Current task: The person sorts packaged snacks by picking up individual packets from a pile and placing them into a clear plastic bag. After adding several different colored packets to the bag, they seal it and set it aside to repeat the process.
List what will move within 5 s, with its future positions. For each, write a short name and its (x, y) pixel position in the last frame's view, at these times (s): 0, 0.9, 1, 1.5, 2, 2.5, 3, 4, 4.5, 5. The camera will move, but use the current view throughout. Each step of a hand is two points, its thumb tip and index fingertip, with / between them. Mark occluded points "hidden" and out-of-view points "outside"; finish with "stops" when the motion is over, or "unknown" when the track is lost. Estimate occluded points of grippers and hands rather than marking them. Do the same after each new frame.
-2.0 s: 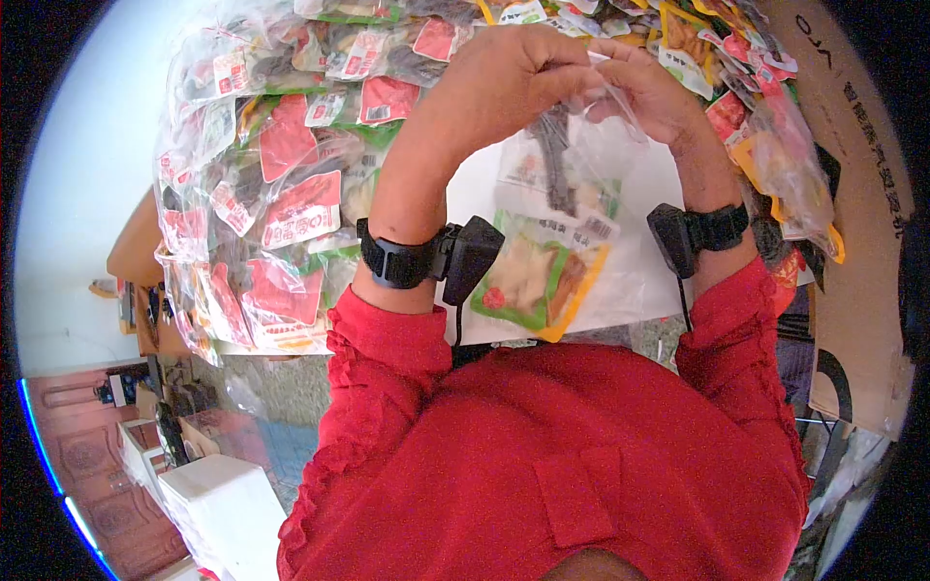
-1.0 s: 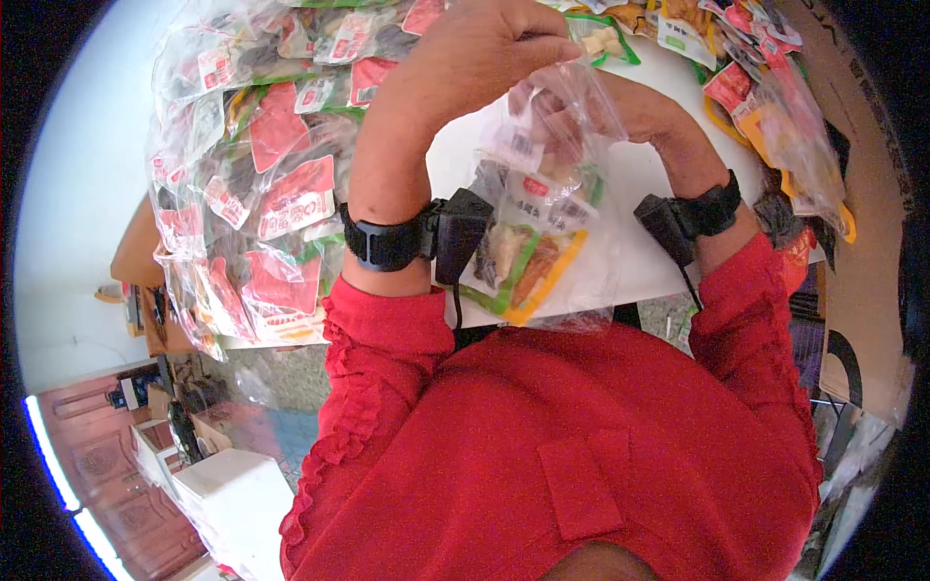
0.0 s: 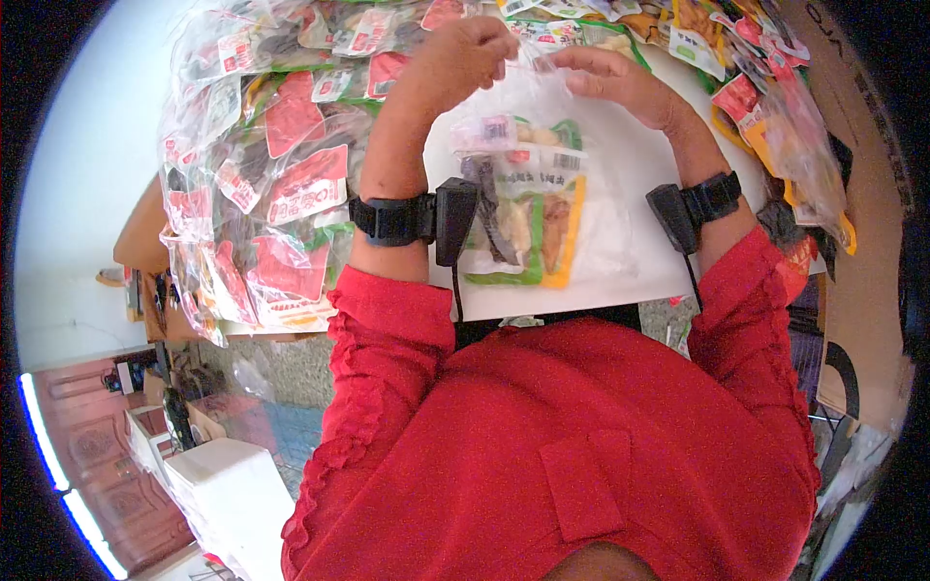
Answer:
clear plastic bag of mixed snack packets: (526, 189) (537, 189) (543, 186) (559, 176) (557, 180) (553, 181) (555, 178) (566, 178) (555, 176) (557, 196)
red and white snack packet: hidden hidden hidden hidden hidden hidden hidden outside hidden (516, 36)
left hand: (513, 37)/(504, 55) (514, 73)/(511, 80) (518, 68)/(516, 72) (532, 63)/(530, 69) (537, 66)/(535, 65) (523, 61)/(531, 65) (526, 68)/(531, 68) (523, 68)/(526, 68) (514, 53)/(520, 47) (483, 41)/(490, 33)
right hand: (566, 85)/(546, 70) (570, 72)/(565, 83) (567, 70)/(564, 83) (566, 66)/(563, 81) stops

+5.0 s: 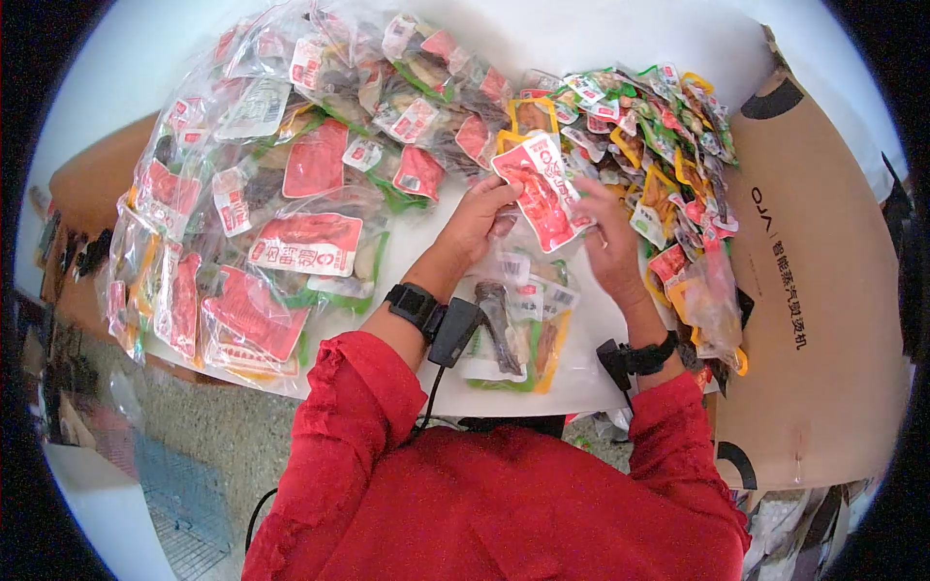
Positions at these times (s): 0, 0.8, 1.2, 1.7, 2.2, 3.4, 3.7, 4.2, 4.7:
red and white snack packet: (542, 190) (540, 207) (544, 206) (543, 215) (545, 186) (560, 221) stops
left hand: (520, 186)/(525, 180) (540, 207)/(541, 203) (538, 202)/(540, 202) (512, 180)/(529, 194) (546, 216)/(544, 198) (559, 232)/(562, 209) stops
right hand: (592, 228)/(580, 202) (561, 218)/(554, 210) (563, 219)/(564, 215) (568, 218)/(563, 224) (592, 200)/(572, 189) stops

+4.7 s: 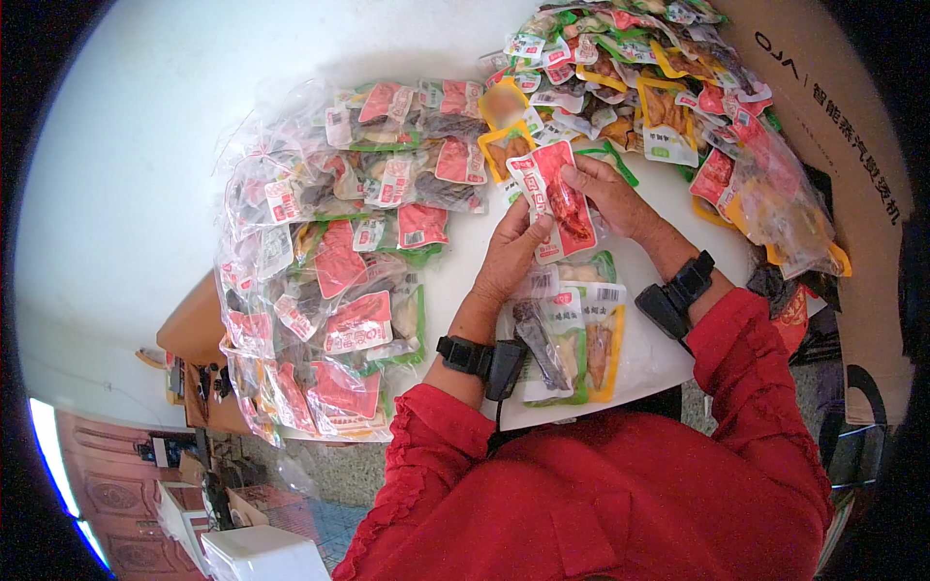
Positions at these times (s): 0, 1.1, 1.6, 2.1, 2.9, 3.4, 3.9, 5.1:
clear plastic bag of mixed snack packets: (568, 327) (568, 327) (568, 327) (568, 327) (548, 326) (555, 340) (561, 350) (458, 210)
red and white snack packet: (554, 202) (556, 203) (555, 203) (553, 200) (594, 127) (600, 239) (571, 316) (339, 120)
left hand: (549, 217)/(546, 186) (548, 234)/(541, 182) (548, 236)/(539, 184) (545, 229)/(531, 186) (545, 222)/(552, 210) (558, 225)/(558, 208) (569, 223)/(558, 211) (418, 283)/(375, 249)
right hand: (565, 170)/(549, 173) (565, 171)/(548, 173) (563, 178)/(549, 175) (563, 173)/(551, 162) (610, 115)/(599, 105) (559, 210)/(544, 205) (570, 265)/(552, 259) (543, 220)/(505, 188)

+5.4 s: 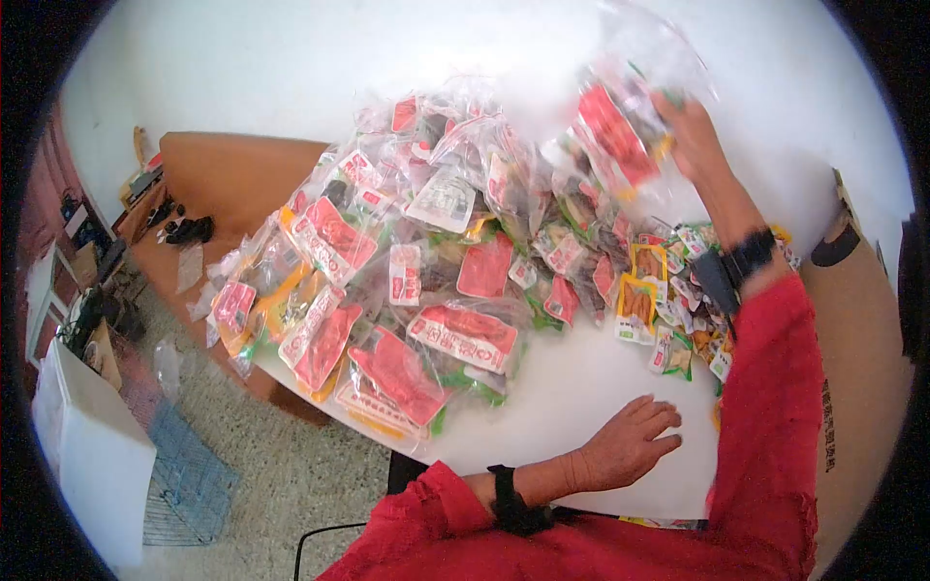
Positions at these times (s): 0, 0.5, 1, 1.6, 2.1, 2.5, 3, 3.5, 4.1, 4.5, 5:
clear plastic bag of mixed snack packets: (628, 113) (509, 108) stops
red and white snack packet: (615, 135) (510, 116) stops
empty clear zip bag: (766, 435) (766, 435) (766, 435) (773, 440) (773, 434) (781, 403) (727, 385) (696, 392) (667, 448) (660, 449) (670, 463)
left hand: (658, 450)/(681, 435) (631, 451)/(646, 434) (657, 472)/(671, 464) (677, 409)/(681, 414) (678, 405)/(684, 415) (676, 383)/(686, 395) (683, 367)/(688, 360) (669, 354)/(668, 356) (716, 391)/(714, 390) (696, 386)/(693, 380) (675, 363)/(686, 375)
right hand: (653, 96)/(651, 94) (582, 126)/(594, 111) (684, 418)/(684, 408) (764, 433)/(770, 410) (784, 402)/(791, 393) (786, 399)/(789, 393) (777, 382)/(761, 360) (747, 421)/(741, 409) (732, 412)/(739, 381) (713, 413)/(722, 400) (718, 433)/(709, 439)

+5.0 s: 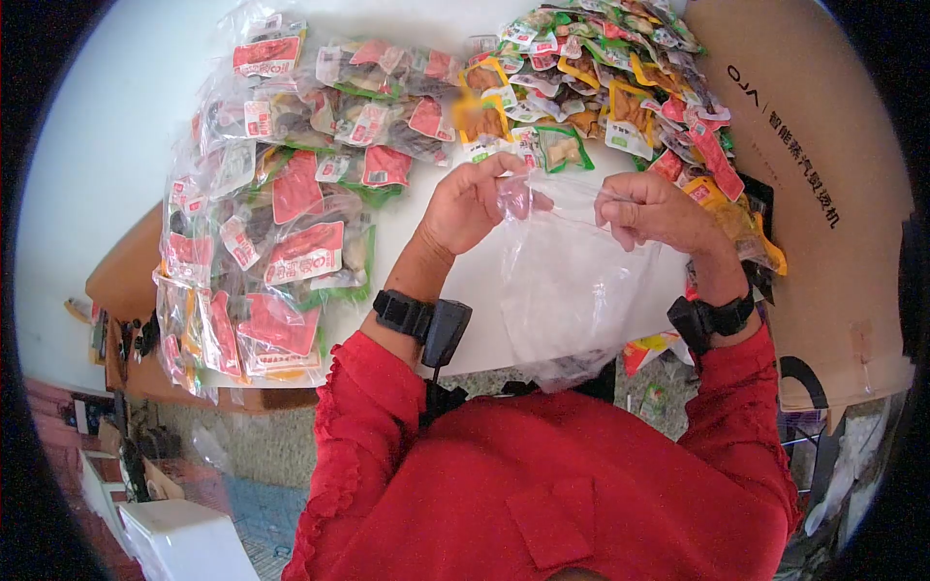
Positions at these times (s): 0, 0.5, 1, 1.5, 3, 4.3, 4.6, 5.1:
empty clear zip bag: (570, 276) (554, 254) (529, 280) (533, 263) (515, 273) (506, 277) (509, 281) (514, 282)
yellow-edged snack packet with white top: (484, 128) (484, 128) (484, 128) (484, 128) (482, 134) (532, 191) (538, 199) (543, 195)
left hand: (482, 156)/(519, 162) (498, 158)/(506, 159) (548, 192)/(552, 177) (521, 200)/(520, 195) (491, 147)/(506, 156) (530, 184)/(532, 183) (536, 191)/(538, 191) (542, 204)/(546, 188)
right hand: (606, 213)/(606, 226) (610, 200)/(598, 213) (553, 201)/(542, 211) (522, 125)/(523, 120) (507, 153)/(502, 144) (540, 163)/(533, 156) (554, 151)/(548, 160) (563, 144)/(552, 152)

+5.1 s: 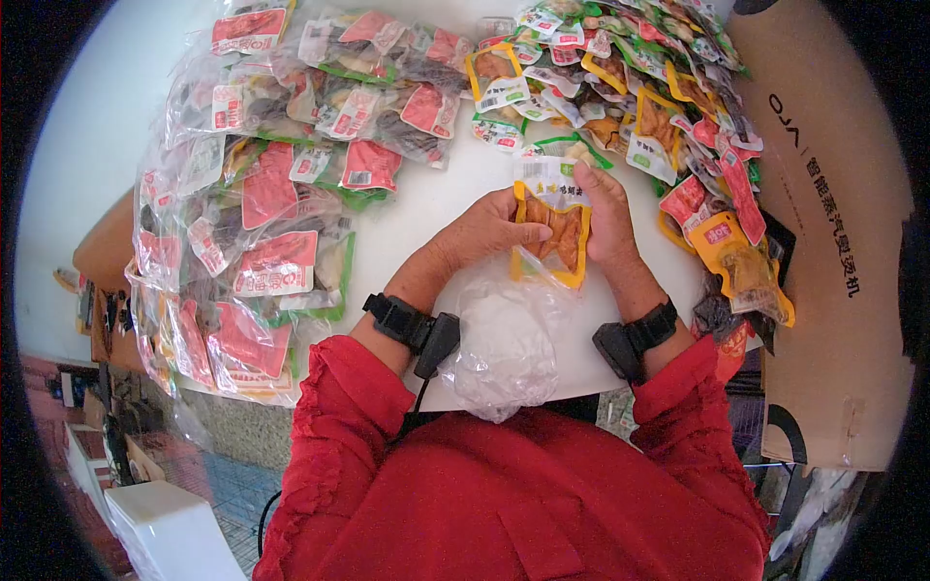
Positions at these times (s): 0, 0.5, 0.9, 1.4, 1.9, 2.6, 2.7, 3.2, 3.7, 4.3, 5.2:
yellow-edged snack packet with white top: (551, 221) (550, 220) (577, 198) (578, 190) (578, 188) (576, 197) (576, 197) (577, 194) (570, 185) (572, 186) (581, 205)
left hand: (549, 234)/(555, 213) (546, 236)/(551, 217) (550, 239)/(563, 218) (546, 235)/(561, 218) (545, 225)/(558, 215) (546, 239)/(563, 217) (546, 238)/(563, 216) (545, 234)/(561, 208) (538, 222)/(557, 215) (545, 203)/(556, 205) (551, 243)/(561, 222)
right hand: (582, 164)/(568, 171) (581, 164)/(565, 167) (618, 152)/(597, 151) (624, 151)/(603, 146) (602, 158)/(597, 146) (608, 157)/(596, 150) (611, 156)/(596, 151) (621, 155)/(602, 147) (599, 163)/(570, 137) (606, 158)/(597, 144) (617, 155)/(595, 154)

